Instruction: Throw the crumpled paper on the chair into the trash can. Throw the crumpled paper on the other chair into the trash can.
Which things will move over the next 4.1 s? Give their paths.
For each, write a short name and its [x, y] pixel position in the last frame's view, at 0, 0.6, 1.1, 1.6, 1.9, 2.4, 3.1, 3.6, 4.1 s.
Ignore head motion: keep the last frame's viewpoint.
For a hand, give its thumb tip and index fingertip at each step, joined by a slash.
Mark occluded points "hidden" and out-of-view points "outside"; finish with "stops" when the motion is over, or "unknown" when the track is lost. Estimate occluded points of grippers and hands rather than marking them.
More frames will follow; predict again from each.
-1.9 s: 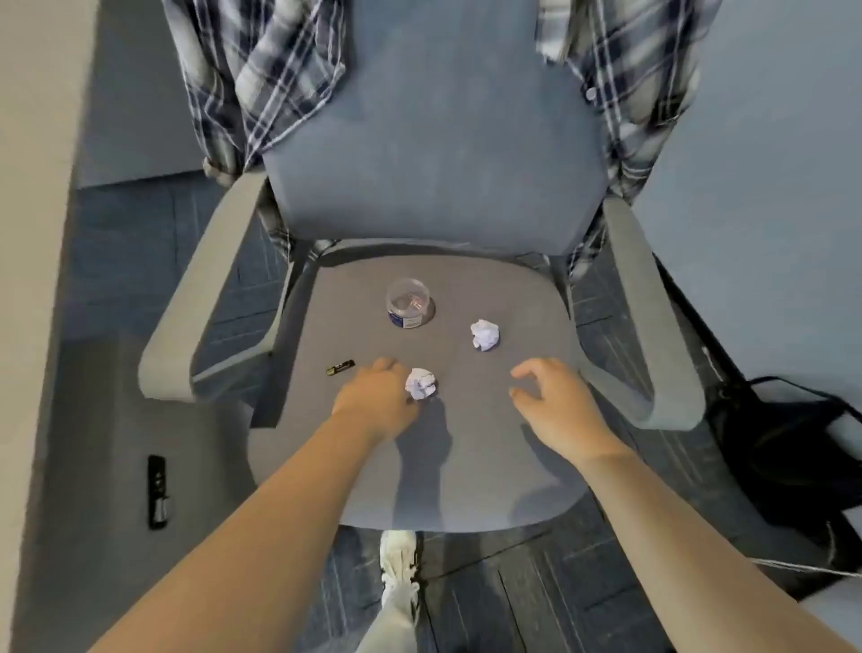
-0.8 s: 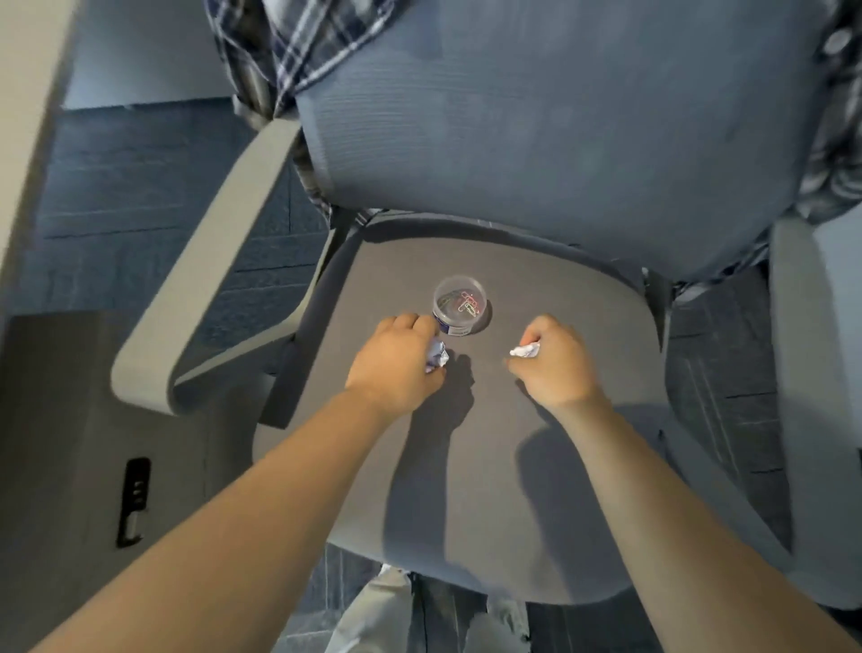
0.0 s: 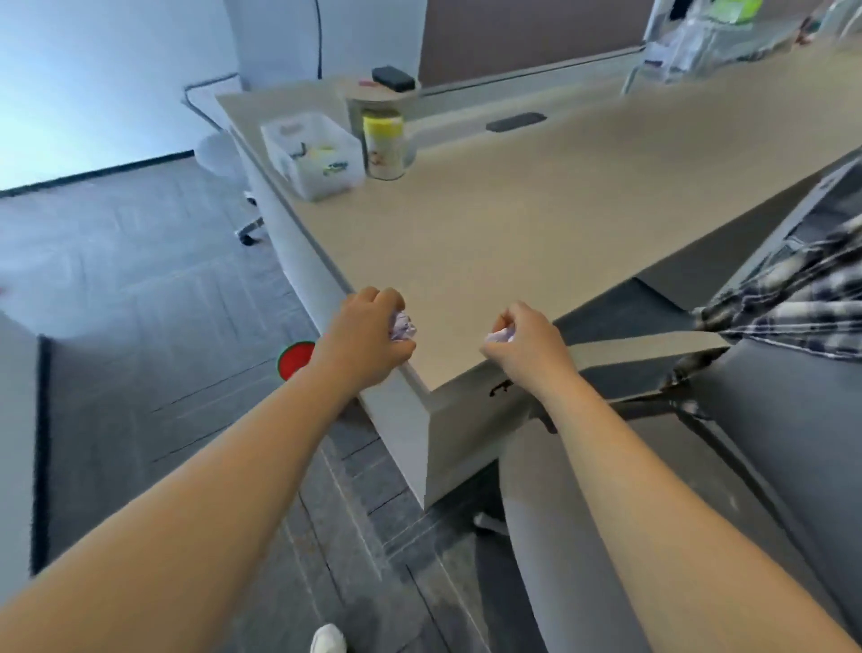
crumpled paper ball: [403, 326] [201, 346] [258, 320] [262, 311] hidden hidden hidden hidden hidden
crumpled paper ball: [500, 334] [282, 316] [300, 312] [277, 301] hidden hidden hidden hidden hidden
left hand: [410, 334]/[398, 303] [205, 352]/[193, 330] [260, 321]/[250, 312] [236, 312]/[225, 306] [210, 286]/[201, 285] [74, 159]/[67, 153] [52, 76]/[52, 71] [126, 57]/[129, 55] [192, 72]/[198, 71]
right hand: [492, 336]/[497, 339] [260, 328]/[274, 314] [294, 312]/[297, 304] [270, 309]/[281, 290] [253, 281]/[257, 281] [125, 157]/[135, 156] [112, 72]/[125, 71] [173, 62]/[186, 64] [223, 81]/[235, 82]

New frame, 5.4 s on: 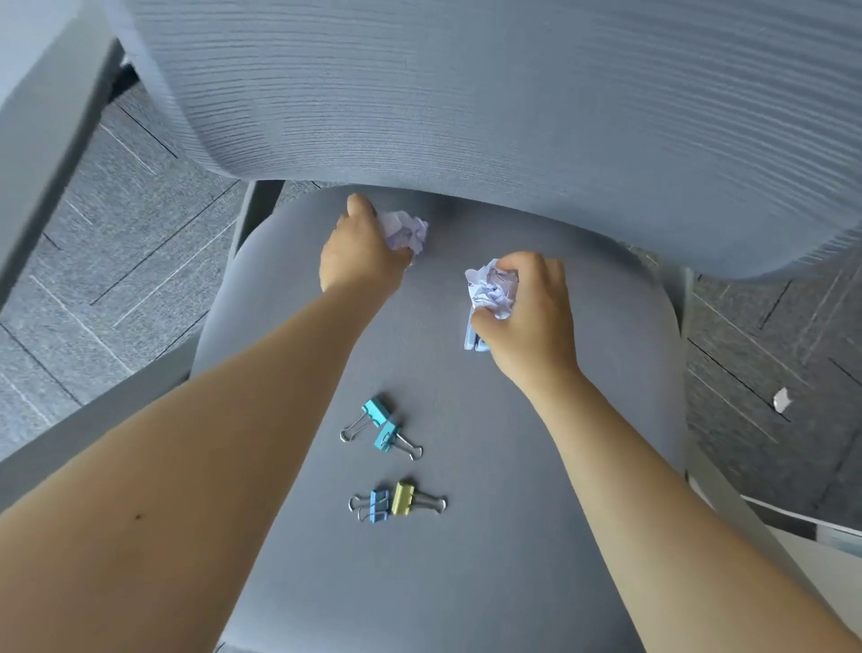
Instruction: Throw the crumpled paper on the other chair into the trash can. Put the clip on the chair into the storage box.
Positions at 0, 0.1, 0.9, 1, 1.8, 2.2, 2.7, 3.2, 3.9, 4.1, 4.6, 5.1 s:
crumpled paper ball: [403, 233] [397, 248] hidden hidden hidden hidden outside hidden hidden hidden hidden hidden
crumpled paper ball: [492, 288] [495, 294] hidden hidden hidden hidden outside hidden hidden hidden hidden hidden

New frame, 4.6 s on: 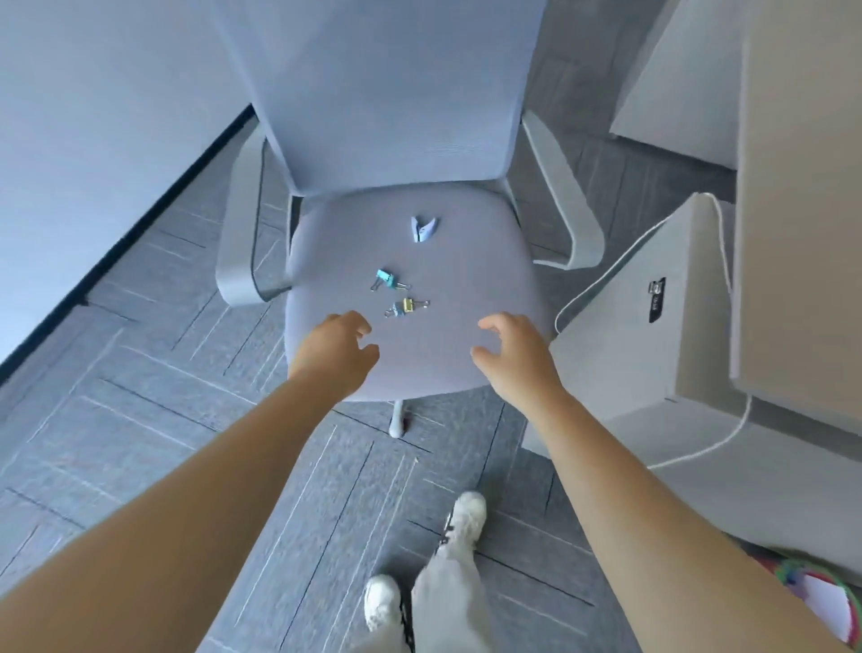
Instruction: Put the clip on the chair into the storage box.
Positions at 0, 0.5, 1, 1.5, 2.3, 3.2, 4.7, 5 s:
bunch of colored binder clips: [397, 294] [397, 294] [401, 286] [390, 269] [472, 153] outside hidden hidden
light blue plastic clip: [423, 229] [423, 229] [423, 229] [425, 248] [527, 166] outside outside hidden
left hand: [371, 343]/[365, 326] [410, 316]/[383, 268] [403, 288]/[398, 279] [383, 266]/[384, 263] [458, 141]/[468, 141] outside outside outside
right hand: [477, 346]/[480, 321] [439, 279]/[441, 265] [414, 254]/[420, 225] [425, 255]/[427, 250] [526, 176]/[533, 168] outside outside outside

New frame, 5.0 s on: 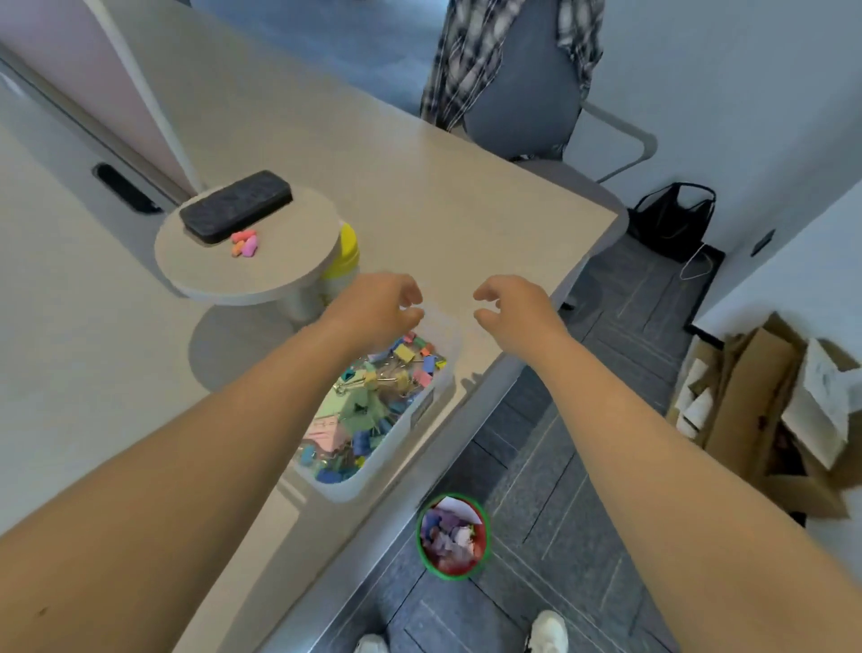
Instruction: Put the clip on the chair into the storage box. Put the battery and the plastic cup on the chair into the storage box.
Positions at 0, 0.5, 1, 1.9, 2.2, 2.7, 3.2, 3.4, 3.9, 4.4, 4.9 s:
black and gold battery: hidden hidden hidden [518, 209] [518, 209] [508, 203] [546, 145] [571, 132] [641, 215] [619, 319] [392, 348]
clear plastic cup of paper clips: hidden [517, 183] [517, 183] [517, 183] [517, 183] [515, 185] [550, 134] [570, 120] [608, 166] [573, 241] [431, 269]
left hand: [422, 303]/[419, 295] [708, 247]/[689, 244] [701, 175]/[685, 175] [556, 179]/[541, 179] [524, 205]/[511, 205] [509, 199]/[501, 204] [548, 140]/[539, 146] [574, 126]/[562, 133] [649, 213]/[632, 222] [629, 317]/[605, 330] [400, 353]/[374, 358]
right hand: [478, 302]/[474, 287] [810, 272]/[795, 264] [793, 194]/[781, 189] [591, 151]/[581, 148] [544, 176]/[535, 168] [519, 189]/[509, 171] [558, 141]/[539, 121] [581, 126]/[555, 102] [626, 174]/[587, 147] [599, 257]/[546, 221] [457, 281]/[388, 239]

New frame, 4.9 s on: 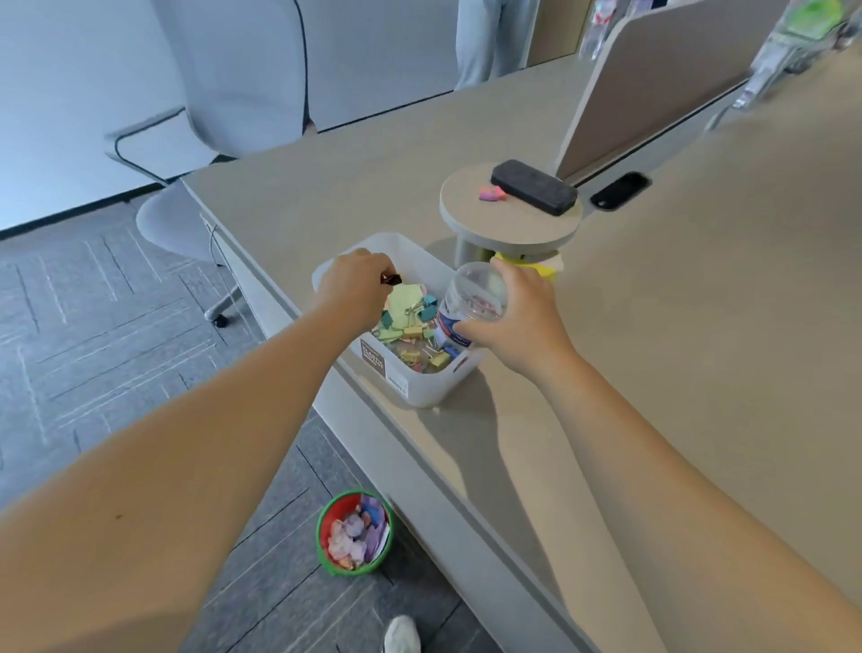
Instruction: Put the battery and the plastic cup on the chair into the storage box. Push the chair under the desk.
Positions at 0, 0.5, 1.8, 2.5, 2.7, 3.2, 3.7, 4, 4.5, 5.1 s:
clear plastic cup of paper clips: [470, 303] [402, 296] hidden hidden hidden hidden hidden hidden hidden hidden
gray mesh office chair: [222, 135] [222, 135] [222, 135] [222, 135] [222, 135] [187, 136] [104, 84] [56, 57] [61, 26] [63, 28]
left hand: [382, 280]/[387, 273] [331, 270]/[334, 255] outside [13, 88]/[21, 91] [49, 110]/[58, 113] [80, 123]/[90, 126] [33, 93]/[46, 96] [16, 43]/[28, 46] outside outside
right hand: [454, 321]/[490, 254] [398, 303]/[407, 259] outside/[7, 101] [75, 88]/[90, 95] [103, 114]/[124, 117] [125, 142]/[149, 137] [74, 99]/[98, 102] [43, 26]/[69, 36] outside outside

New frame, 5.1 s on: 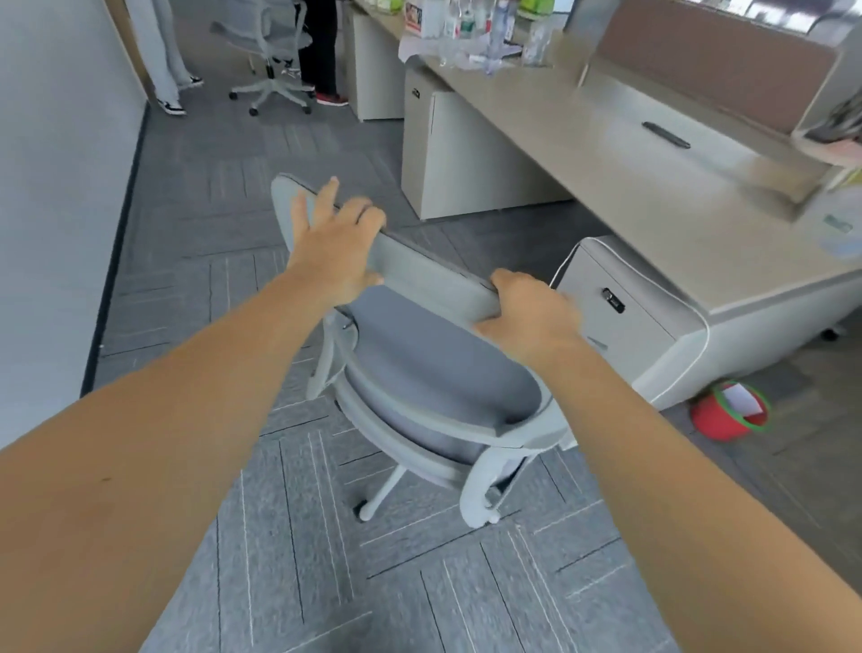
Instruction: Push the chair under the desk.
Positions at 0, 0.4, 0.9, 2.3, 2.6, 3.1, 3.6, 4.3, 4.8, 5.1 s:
gray mesh office chair: [424, 350] [453, 351] [423, 295] [412, 128] [423, 116] [465, 105] [500, 106] [499, 93] [541, 103] [541, 103]
left hand: [380, 274]/[374, 217] [450, 297]/[423, 245] [396, 241]/[374, 191] [398, 103]/[398, 71] [412, 97]/[419, 65] [456, 92]/[467, 63] [493, 94]/[507, 66] [527, 84]/[544, 69] [616, 164]/[630, 170] [742, 245]/[763, 254]
right hand: [488, 320]/[494, 306] [560, 309]/[560, 273] [511, 249]/[518, 215] [446, 111]/[464, 99] [455, 102]/[474, 91] [496, 96]/[514, 86] [540, 100]/[561, 87] [554, 106]/[578, 96] [618, 205]/[634, 221] [760, 303]/[779, 327]

